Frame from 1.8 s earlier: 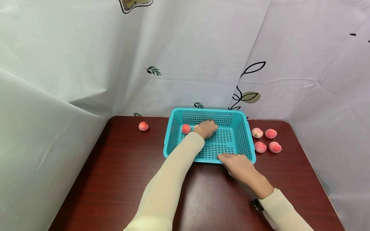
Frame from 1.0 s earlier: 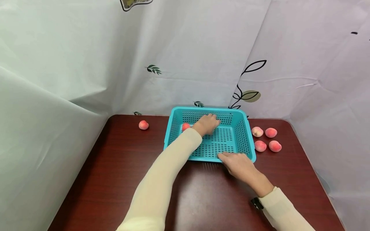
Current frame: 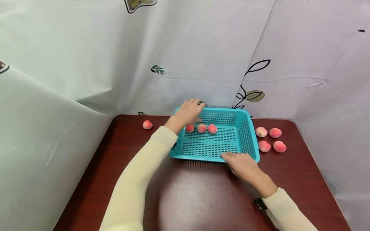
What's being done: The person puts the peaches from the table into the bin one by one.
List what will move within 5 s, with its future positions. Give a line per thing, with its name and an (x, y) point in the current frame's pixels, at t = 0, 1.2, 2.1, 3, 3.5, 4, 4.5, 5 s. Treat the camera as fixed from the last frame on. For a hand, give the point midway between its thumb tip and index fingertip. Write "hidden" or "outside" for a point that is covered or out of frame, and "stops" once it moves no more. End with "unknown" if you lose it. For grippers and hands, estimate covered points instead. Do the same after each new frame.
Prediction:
red-pink peach: (147, 125) (147, 125) (147, 125) hidden hidden hidden (168, 108) (181, 103)
left hand: (202, 113) (160, 120) (149, 123) (150, 126) (152, 126) (157, 121) (170, 111) (185, 108)

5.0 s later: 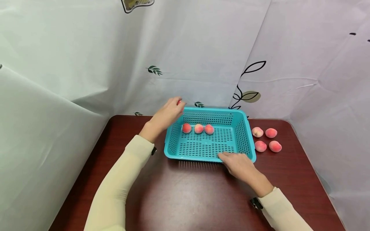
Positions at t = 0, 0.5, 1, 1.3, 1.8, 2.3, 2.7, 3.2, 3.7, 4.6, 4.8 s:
red-pink peach: (179, 103) (197, 103) hidden hidden hidden hidden hidden hidden (221, 131) stops
left hand: (182, 109) (200, 110) (216, 117) (224, 122) (224, 128) (222, 133) (223, 134) (223, 133) (226, 131) (216, 127) (209, 126)

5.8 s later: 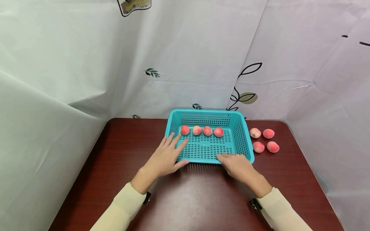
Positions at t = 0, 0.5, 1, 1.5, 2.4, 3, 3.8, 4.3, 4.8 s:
left hand: (185, 151) (186, 162) (186, 161) (178, 161) stops
right hand: (220, 164) (221, 164) (220, 164) (219, 166) (248, 138) (256, 135) (251, 147) stops

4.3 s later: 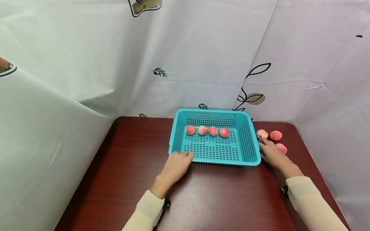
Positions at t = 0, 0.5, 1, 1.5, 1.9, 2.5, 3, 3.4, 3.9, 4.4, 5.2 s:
red-pink peach: hidden hidden hidden hidden (267, 127) (251, 121) (230, 123) (214, 126) (204, 133) (195, 140) hidden
right hand: (255, 150) (255, 148) (258, 147) (265, 138) (262, 128) (245, 123) (223, 126) (206, 130) (195, 137) (191, 145) (186, 147)

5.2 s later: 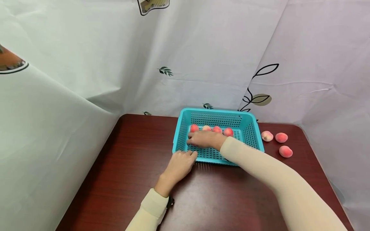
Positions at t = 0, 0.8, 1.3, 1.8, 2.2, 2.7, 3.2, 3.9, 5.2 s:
right hand: (190, 147) (190, 148) (189, 147) (193, 142) (199, 138) (211, 132) (230, 129) (253, 122) (257, 135)

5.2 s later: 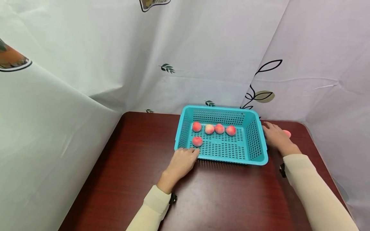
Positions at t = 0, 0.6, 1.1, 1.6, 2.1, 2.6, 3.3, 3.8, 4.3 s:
pale yellow-pink peach: hidden hidden hidden hidden (276, 120) (264, 116) (241, 119) (228, 124) (219, 131)
right hand: (259, 132) (258, 133) (259, 133) (269, 128) (273, 121) (260, 117) (236, 119) (223, 127) (214, 134)

